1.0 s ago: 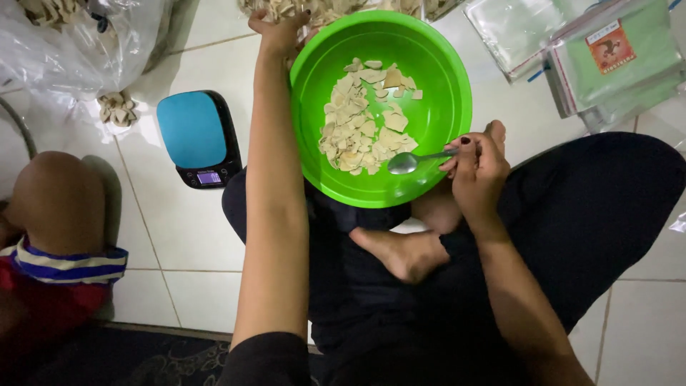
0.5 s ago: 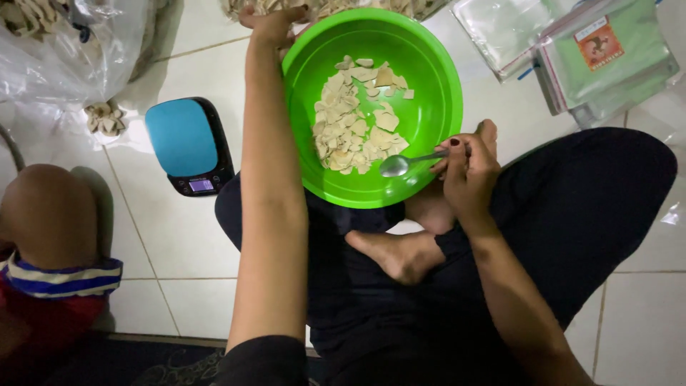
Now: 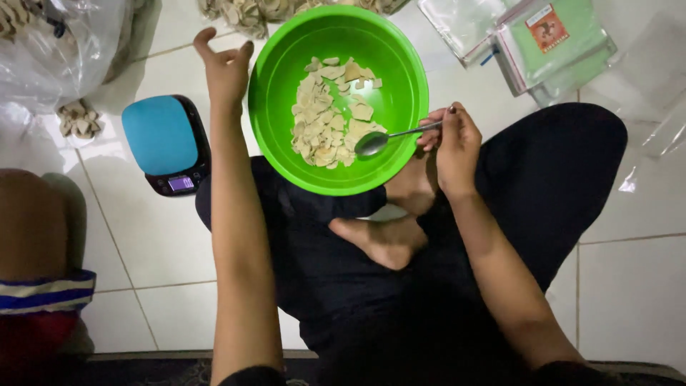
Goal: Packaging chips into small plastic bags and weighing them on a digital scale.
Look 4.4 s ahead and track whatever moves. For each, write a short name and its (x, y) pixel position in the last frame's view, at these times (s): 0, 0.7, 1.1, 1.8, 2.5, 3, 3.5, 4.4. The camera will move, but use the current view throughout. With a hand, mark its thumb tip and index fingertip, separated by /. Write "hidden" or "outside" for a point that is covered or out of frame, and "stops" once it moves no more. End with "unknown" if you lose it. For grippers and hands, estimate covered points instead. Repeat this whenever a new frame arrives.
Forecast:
green plastic basin: (338, 101) (338, 101) (338, 91) (286, 94) (235, 90) (222, 57) (206, 37) (192, 35)
metal spoon: (394, 135) (363, 174) (353, 164) (302, 166) (268, 153) (246, 119) (234, 104) (226, 115)
left hand: (247, 46)/(216, 32) (362, 172)/(346, 182) (360, 160)/(359, 163) (305, 164)/(304, 160) (267, 147)/(270, 150) (246, 112)/(253, 121) (230, 97)/(238, 105) (217, 111)/(220, 105)
right hand: (451, 110)/(433, 119) (374, 197)/(382, 183) (358, 201)/(369, 193) (334, 190)/(338, 180) (287, 106)/(288, 73) (297, 34)/outside (276, 18)/outside (51, 24)/(51, 12)

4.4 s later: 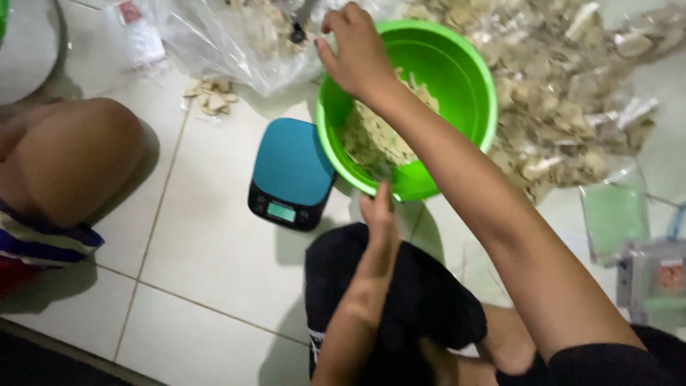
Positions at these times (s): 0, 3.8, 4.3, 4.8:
green plastic basin: (406, 109) (396, 86) stops
metal spoon: (387, 188) (389, 167) (384, 163) (381, 166)
left hand: (383, 181)/(384, 174) (391, 162)/(379, 156) (387, 155)/(378, 150) (384, 158)/(377, 158)

